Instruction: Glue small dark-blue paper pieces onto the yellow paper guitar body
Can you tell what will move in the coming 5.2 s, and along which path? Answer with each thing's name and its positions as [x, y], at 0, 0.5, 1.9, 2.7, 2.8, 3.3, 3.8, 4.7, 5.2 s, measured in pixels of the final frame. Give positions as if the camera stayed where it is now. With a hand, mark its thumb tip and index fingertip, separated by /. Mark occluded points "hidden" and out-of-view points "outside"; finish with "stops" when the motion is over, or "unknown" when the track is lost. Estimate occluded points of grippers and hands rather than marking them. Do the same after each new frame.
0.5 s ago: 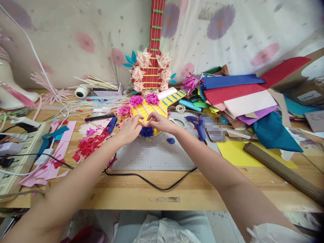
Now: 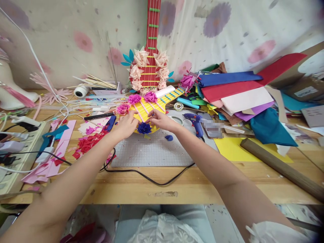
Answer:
blue hot glue gun: [195, 122] [195, 122] [195, 120] [186, 130] [186, 130] [185, 130] [186, 130] [194, 120] [195, 122]
left hand: [135, 119]/[139, 114] [164, 135]/[170, 131] [166, 134]/[166, 133] [161, 131]/[160, 130] [161, 131]/[160, 130] [161, 131]/[160, 130] [162, 132]/[161, 131] [165, 138]/[163, 127] [162, 134]/[168, 117]
right hand: [151, 122]/[149, 117] [173, 132]/[172, 132] [193, 124]/[200, 123] [180, 135]/[183, 137] [180, 135]/[183, 137] [179, 136]/[182, 137] [179, 135]/[182, 136] [191, 129]/[199, 127] [167, 137]/[164, 129]

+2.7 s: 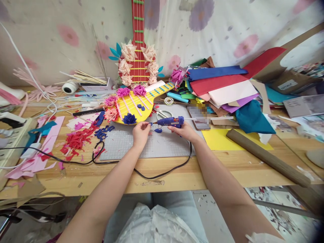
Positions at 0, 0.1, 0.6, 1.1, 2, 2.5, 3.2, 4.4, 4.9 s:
blue hot glue gun: [173, 122] [173, 122] [172, 122] [173, 122] [182, 113] stops
small dark-blue paper petal: [151, 124] [151, 124] [152, 124] [152, 124] [151, 130] [150, 125] [147, 119] [135, 119] [135, 119]
left hand: [150, 124]/[150, 124] [150, 124]/[150, 124] [150, 125]/[150, 124] [151, 125]/[151, 125] [154, 131]/[151, 120] [150, 127]/[156, 110] [139, 126]/[143, 109] [131, 117]/[134, 104] [132, 117]/[133, 105]
right hand: [167, 127]/[171, 129] [167, 127]/[171, 129] [167, 128]/[170, 130] [167, 127]/[170, 129] [179, 122]/[187, 120] [155, 129]/[152, 122] [148, 118]/[153, 116] [137, 120]/[142, 119] [138, 119]/[141, 118]

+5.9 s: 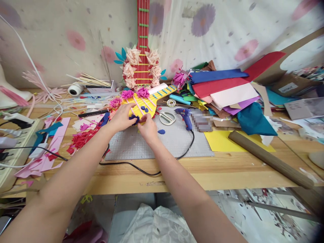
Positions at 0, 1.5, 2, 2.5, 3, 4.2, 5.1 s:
blue hot glue gun: [185, 115] [185, 115] [185, 115] [184, 113] [177, 123] [176, 124] [185, 114]
small dark-blue paper petal: hidden [160, 131] [159, 128] stops
left hand: [135, 119]/[136, 106] [160, 134]/[162, 125] [159, 128]/[158, 128] [158, 127]/[156, 127] stops
right hand: [140, 124]/[141, 119] [165, 129]/[167, 125] [175, 122]/[180, 125] [180, 116]/[183, 120] [171, 127]/[175, 131] [171, 130]/[175, 132] [181, 118]/[185, 119]

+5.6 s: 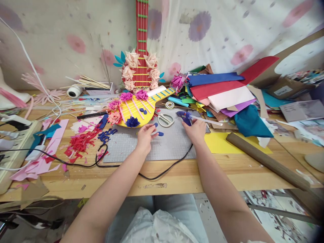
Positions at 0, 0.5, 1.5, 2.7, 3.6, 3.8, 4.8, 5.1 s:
small dark-blue paper petal: [156, 125] [152, 127] hidden [137, 126] hidden hidden hidden hidden
left hand: [156, 125]/[153, 125] [151, 125]/[151, 126] [134, 123]/[134, 104] [133, 130]/[132, 110] [129, 123]/[131, 106] [126, 115]/[126, 100] [157, 134]/[158, 132] [157, 133]/[157, 130]
right hand: [183, 122]/[191, 122] [151, 126]/[153, 124] unknown

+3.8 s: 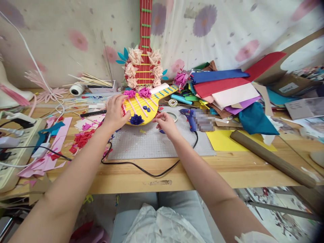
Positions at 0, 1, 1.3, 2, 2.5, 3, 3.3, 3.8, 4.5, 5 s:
left hand: [129, 112]/[130, 97] [161, 132]/[161, 130] [161, 130]/[161, 127] [159, 128]/[160, 129] [159, 129]/[159, 125] [158, 130]/[160, 128] [158, 131]/[160, 125] [161, 130]/[161, 127] [157, 126]/[157, 126] [157, 127]/[156, 126]
right hand: [156, 120]/[158, 118] [165, 130]/[166, 131] [164, 129]/[164, 128] [162, 128]/[163, 124] [163, 127]/[164, 125] [165, 127]/[166, 124] [165, 128]/[166, 125] [164, 129]/[164, 124] [188, 121]/[195, 124] [186, 114]/[184, 117]

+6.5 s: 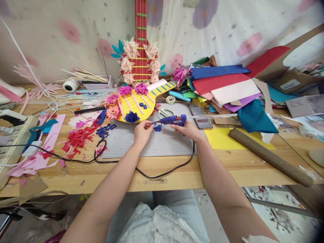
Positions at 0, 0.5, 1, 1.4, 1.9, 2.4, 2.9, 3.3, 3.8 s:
blue hot glue gun: [175, 120] [175, 121] [182, 117] [182, 111] [181, 111] [181, 114] stops
small dark-blue paper petal: [154, 123] [154, 123] [154, 123] [154, 121] [119, 117] [115, 124] [123, 123] [125, 123] [126, 123]
left hand: [154, 125]/[153, 124] [154, 125]/[153, 125] [154, 124]/[153, 124] [154, 123]/[151, 123] [121, 118]/[116, 118] [119, 125]/[110, 124] [129, 125]/[120, 122] [130, 124]/[119, 124] [131, 123]/[120, 123]
right hand: [170, 126]/[173, 127] [170, 126]/[174, 128] [176, 121]/[177, 125] [177, 114]/[183, 112] [171, 122]/[178, 123] [129, 124]/[126, 107] [130, 119]/[131, 101] stops

